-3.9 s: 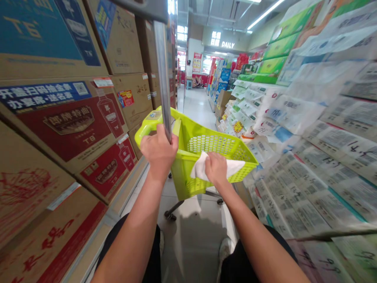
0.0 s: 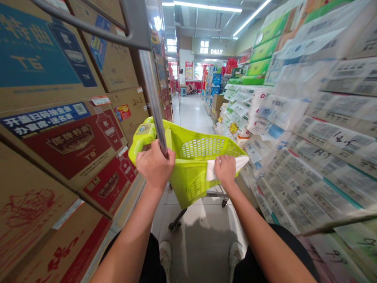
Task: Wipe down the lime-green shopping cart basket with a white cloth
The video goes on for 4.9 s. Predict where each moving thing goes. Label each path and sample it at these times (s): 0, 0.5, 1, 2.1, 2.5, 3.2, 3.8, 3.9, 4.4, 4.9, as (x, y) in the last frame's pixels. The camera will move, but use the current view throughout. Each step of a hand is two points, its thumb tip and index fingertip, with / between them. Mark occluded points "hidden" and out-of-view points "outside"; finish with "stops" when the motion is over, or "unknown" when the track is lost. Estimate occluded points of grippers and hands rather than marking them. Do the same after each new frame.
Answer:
white cloth: (225, 167) (215, 171) (208, 174) (204, 170) (233, 168) (210, 170) (203, 171) (197, 170) (234, 171) (196, 171)
left hand: (168, 150)/(160, 145) (168, 151)/(162, 145) (166, 155)/(159, 148) (171, 149)/(165, 144) (167, 145)/(161, 141) (167, 149)/(160, 144) (169, 150)/(163, 145) (172, 151)/(166, 145) (158, 146)/(154, 143) (170, 152)/(163, 144)
right hand: (217, 159)/(216, 162) (205, 165)/(207, 163) (194, 168)/(201, 169) (190, 164)/(198, 165) (221, 163)/(227, 162) (197, 164)/(203, 165) (191, 167)/(196, 164) (185, 167)/(190, 163) (232, 160)/(233, 167) (185, 165)/(187, 161)

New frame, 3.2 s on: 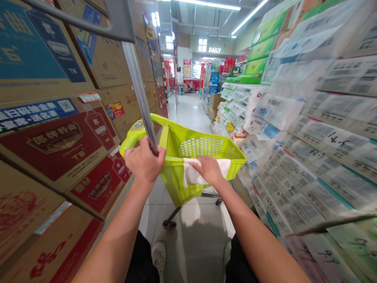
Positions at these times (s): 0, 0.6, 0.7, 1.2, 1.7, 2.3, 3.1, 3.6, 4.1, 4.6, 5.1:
lime-green shopping cart: (186, 159) (186, 158) (188, 157) (187, 159) (187, 159) (185, 159) (186, 159) (185, 156) (177, 158) (182, 158) (186, 156)
white cloth: (204, 171) (196, 171) (190, 171) (229, 171) (189, 172) (227, 171) (228, 171) (189, 171) (212, 166) (210, 166) (187, 169)
left hand: (158, 149)/(151, 143) (160, 149)/(154, 145) (163, 150)/(157, 144) (149, 145)/(145, 142) (161, 152)/(154, 144) (155, 147)/(150, 145) (156, 146)/(150, 140) (164, 151)/(155, 142) (154, 150)/(144, 143) (161, 153)/(151, 140) (164, 151)/(154, 139)
right hand: (190, 164)/(198, 165) (184, 167)/(190, 164) (177, 168)/(183, 163) (226, 160)/(228, 167) (177, 166)/(180, 161) (223, 159)/(223, 164) (225, 159)/(224, 163) (182, 172)/(183, 155) (201, 162)/(204, 155) (199, 161)/(201, 156) (182, 169)/(184, 157)

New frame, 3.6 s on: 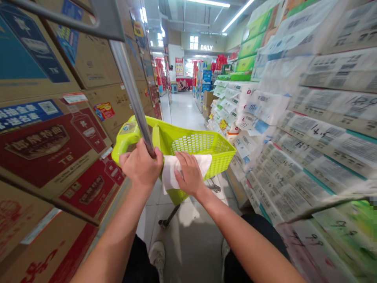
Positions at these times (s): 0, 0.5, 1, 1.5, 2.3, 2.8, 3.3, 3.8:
lime-green shopping cart: (178, 155) (170, 157) (175, 157) (179, 155) stops
white cloth: (183, 169) (206, 163) (204, 164) (181, 167) (192, 166) (202, 164) (209, 165) (191, 165)
left hand: (156, 150)/(147, 142) (145, 150)/(135, 143) (154, 152)/(143, 140) (156, 151)/(145, 139) (157, 149)/(146, 137) (157, 148)/(146, 137) (147, 145)/(132, 131) (169, 154)/(138, 140)
right hand: (175, 171)/(176, 154) (195, 160)/(198, 153) (193, 159)/(195, 154) (175, 167)/(177, 156) (185, 161)/(189, 158) (191, 160)/(197, 159) (204, 156)/(207, 161) (186, 162)/(190, 158)

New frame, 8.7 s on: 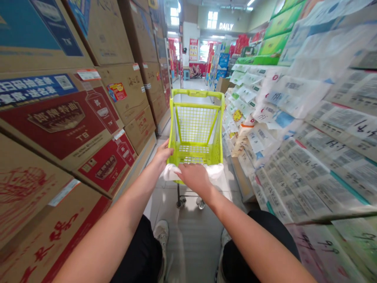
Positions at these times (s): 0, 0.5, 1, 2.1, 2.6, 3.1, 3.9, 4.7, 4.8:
white cloth: (193, 172) (200, 173) (193, 175) (199, 173) (200, 175) (203, 171) (199, 168) (208, 169) (209, 169)
right hand: (176, 175)/(183, 171) (194, 176)/(201, 175) (180, 177)/(185, 175) (193, 176)/(197, 175) (188, 177)/(193, 175) (195, 174)/(198, 173) (198, 173)/(202, 171) (215, 152)/(227, 142) (220, 150)/(228, 145)

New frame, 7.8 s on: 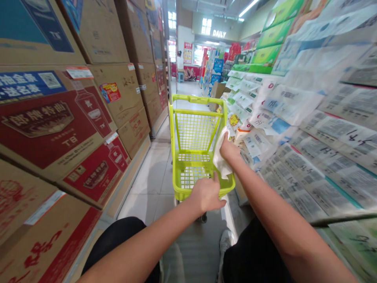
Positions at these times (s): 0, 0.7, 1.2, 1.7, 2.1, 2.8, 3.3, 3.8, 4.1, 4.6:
lime-green shopping cart: (199, 147) (198, 145) (198, 148) (202, 152) (201, 147) (200, 158) (198, 149) (199, 148) (203, 160) (199, 143)
white cloth: (221, 155) (222, 160) (221, 158) (225, 144) (226, 158) (226, 160) (225, 160) (224, 161) (230, 141) (226, 157)
left hand: (225, 202)/(216, 180) (219, 189)/(211, 186) (220, 197)/(212, 194) (226, 207)/(216, 205) (224, 194)/(214, 189) (223, 221)/(214, 218) (222, 203)/(212, 196) (220, 198)/(214, 194) (224, 228)/(218, 226) (219, 189)/(212, 185)
right hand: (220, 144)/(228, 132) (221, 156)/(228, 141) (222, 150)/(230, 136) (222, 138)/(233, 124) (224, 159)/(231, 143) unknown

